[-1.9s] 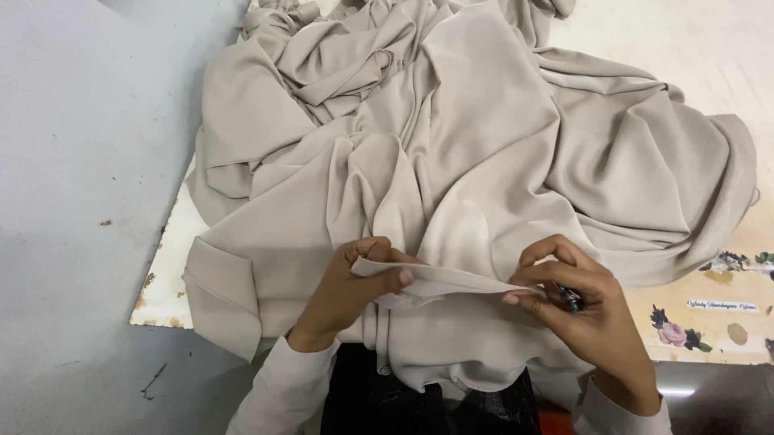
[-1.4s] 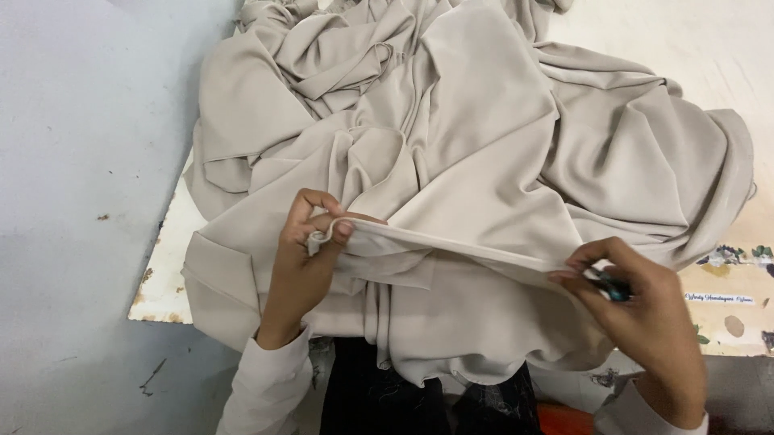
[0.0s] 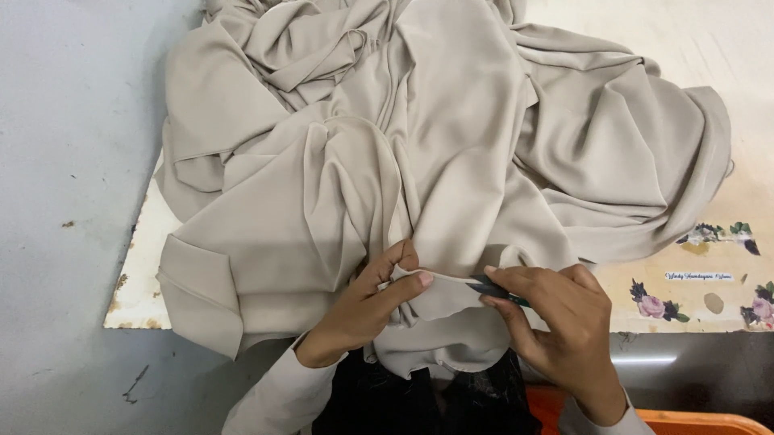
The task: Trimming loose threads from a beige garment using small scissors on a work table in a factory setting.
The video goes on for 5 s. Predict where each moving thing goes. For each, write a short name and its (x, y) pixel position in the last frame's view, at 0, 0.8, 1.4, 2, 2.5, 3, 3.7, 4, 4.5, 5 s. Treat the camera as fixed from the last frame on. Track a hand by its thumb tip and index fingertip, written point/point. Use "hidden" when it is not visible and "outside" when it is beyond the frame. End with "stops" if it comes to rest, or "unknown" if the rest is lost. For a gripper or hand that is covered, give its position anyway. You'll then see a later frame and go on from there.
small black and teal thread snips: (502, 292) (512, 310) (557, 288) (594, 284) (510, 300) (508, 308) (505, 319) (502, 321) (499, 328) (487, 327)
left hand: (429, 275)/(408, 282) (440, 294)/(415, 294) (401, 255)/(395, 270) (378, 248)/(394, 268) (395, 265)/(391, 283) (409, 277)/(407, 288) (435, 305)/(440, 289) (434, 304)/(440, 285) (430, 308)/(443, 287) (443, 319)/(459, 290)
right hand: (486, 291)/(491, 279) (502, 306)/(477, 287) (536, 282)/(525, 264) (537, 275)/(582, 246) (499, 295)/(509, 281) (496, 307)/(507, 299) (498, 320)/(498, 296) (499, 325)/(504, 300) (498, 334)/(505, 309) (485, 335)/(496, 309)

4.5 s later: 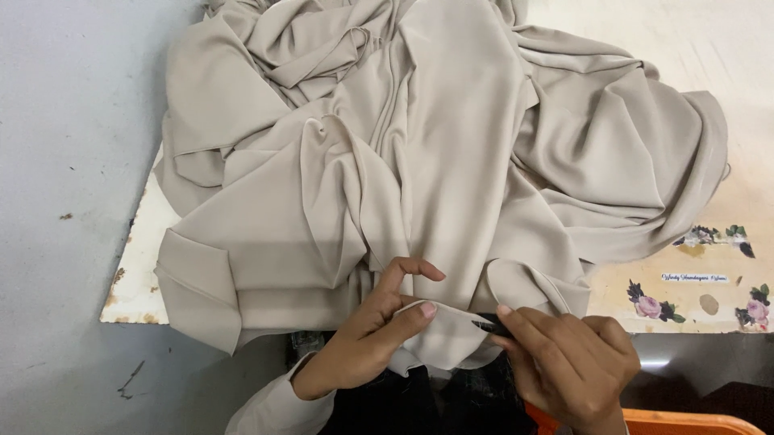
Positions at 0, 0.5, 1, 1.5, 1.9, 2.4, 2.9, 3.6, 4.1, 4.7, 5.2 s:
small black and teal thread snips: (498, 326) (487, 325) (507, 327) (506, 325) (491, 325) (485, 328) (478, 327) (487, 325) (534, 324) (496, 313) (490, 310)
left hand: (430, 305)/(443, 285) (443, 317)/(459, 288) (442, 317)/(463, 279) (444, 303)/(448, 254) (450, 318)/(460, 260) (446, 318)/(463, 259) (443, 321)/(462, 260) (438, 309)/(457, 256) (438, 297)/(391, 314) (468, 318)/(425, 302) (469, 322)/(425, 308)
right hand: (497, 332)/(505, 307) (485, 333)/(496, 307) (474, 330)/(491, 296) (498, 325)/(508, 307) (492, 331)/(497, 310) (480, 336)/(491, 310) (480, 334)/(484, 314) (469, 327)/(479, 316) (530, 321)/(507, 316) (487, 314)/(494, 295) (507, 320)/(503, 300)

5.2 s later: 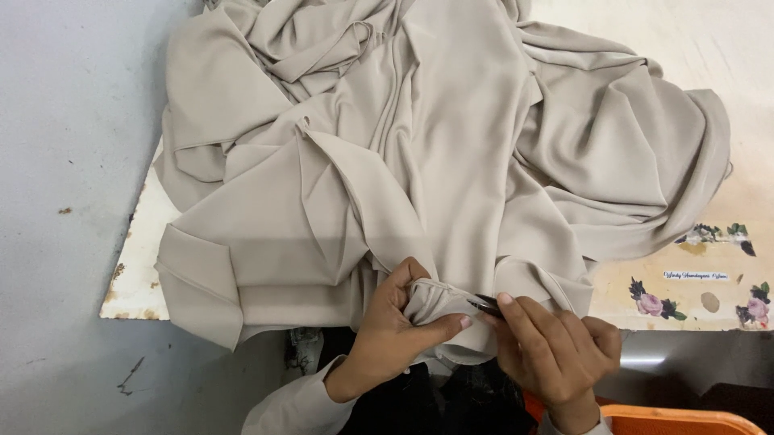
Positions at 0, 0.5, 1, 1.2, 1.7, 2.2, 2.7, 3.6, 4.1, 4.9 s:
small black and teal thread snips: (491, 307) (489, 307) (485, 309) (485, 310) (534, 328) (538, 323) (514, 315) (499, 320) (517, 310) (494, 307)
left hand: (469, 319)/(425, 304) (469, 319)/(426, 304) (474, 319)/(431, 310) (471, 320)/(431, 313) (464, 330)/(458, 306) (461, 305)/(436, 295) (469, 309)/(463, 294) (450, 303)/(433, 326) (463, 303)/(438, 299) (470, 310)/(429, 302)
right hand: (508, 317)/(504, 296) (512, 315)/(498, 300) (504, 321)/(495, 305) (494, 319)/(495, 302) (533, 331)/(510, 313) (509, 321)/(532, 305) (491, 309)/(507, 300) (485, 311)/(499, 306) (494, 301)/(487, 294) (490, 307)/(496, 291)

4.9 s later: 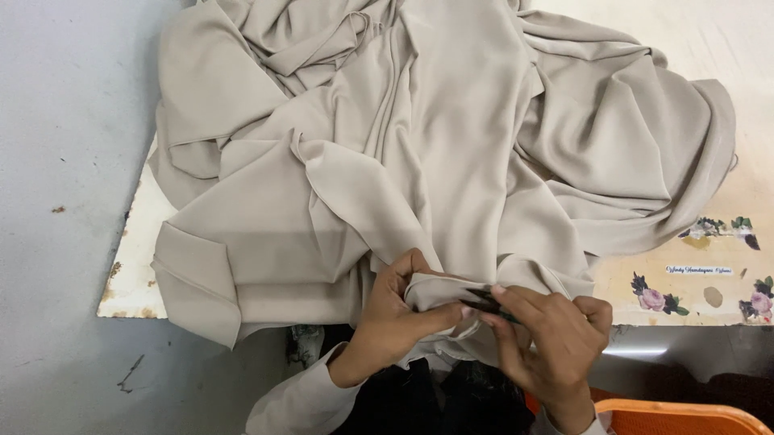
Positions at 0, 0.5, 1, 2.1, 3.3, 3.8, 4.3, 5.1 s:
small black and teal thread snips: (493, 304) (487, 299) (549, 317) (490, 295) (511, 305) (495, 299) (605, 309) (623, 303)
left hand: (469, 308)/(427, 300) (476, 321)/(431, 310) (443, 297)/(441, 280) (469, 308)/(432, 292) (469, 311)/(426, 301) (468, 316)/(422, 301) (431, 280)/(431, 263) (369, 220)/(372, 189)
right hand: (490, 304)/(495, 289) (502, 310)/(498, 295) (513, 307)/(511, 306) (507, 296)/(500, 285) (497, 300)/(502, 288) (500, 301)/(508, 294) (578, 299)/(575, 296) (583, 265)/(583, 260)

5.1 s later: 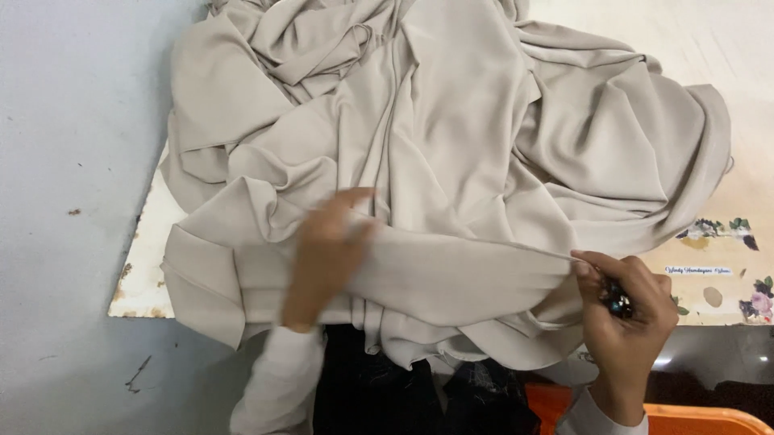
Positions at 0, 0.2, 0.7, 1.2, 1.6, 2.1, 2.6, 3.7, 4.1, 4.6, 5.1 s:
small black and teal thread snips: (617, 300) (617, 307) (572, 272) (493, 281) (485, 280) (515, 288) (616, 298) (607, 323) (558, 274) (496, 278) (544, 290)
left hand: (370, 221)/(372, 192) (505, 276)/(504, 218) (459, 266)/(422, 261) (469, 291)/(432, 282) (469, 292)/(432, 281) (472, 302)/(457, 286) (380, 239)/(375, 231) (500, 301)/(471, 278) (456, 269)/(423, 257) (468, 293)/(449, 268) (451, 283)/(441, 270)
right hand: (578, 263)/(577, 258) (582, 274)/(583, 272) (533, 274)/(561, 248) (510, 281)/(504, 272) (507, 279)/(495, 275) (479, 295)/(502, 259) (600, 266)/(603, 258) (571, 290)/(570, 285) (526, 274)/(549, 250) (496, 279)/(503, 266) (543, 293)/(525, 271)

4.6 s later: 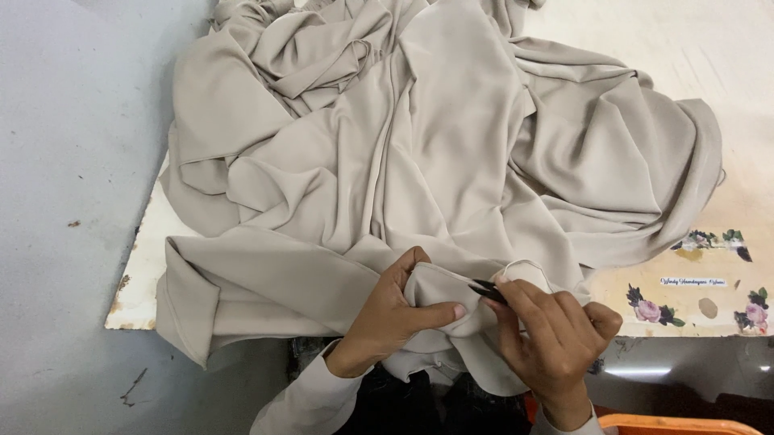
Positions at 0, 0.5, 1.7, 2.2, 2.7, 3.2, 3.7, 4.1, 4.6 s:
small black and teal thread snips: (492, 292) (541, 303) (474, 296) (546, 308) (498, 311) (480, 305) (475, 305) (502, 319) (601, 296)
left hand: (465, 308)/(446, 282) (448, 297)/(438, 284) (463, 311)/(436, 302) (426, 297)/(400, 287) (450, 304)/(419, 292) (458, 316)/(414, 306) (455, 316)/(416, 305) (453, 324)/(448, 307) (350, 271)/(336, 290)
right hand: (492, 293)/(500, 280) (540, 306)/(521, 285) (492, 295)/(482, 288) (544, 303)/(526, 289) (495, 307)/(504, 296) (495, 311)/(490, 300) (519, 319)/(487, 303) (500, 317)/(479, 295) (575, 264)/(575, 274)

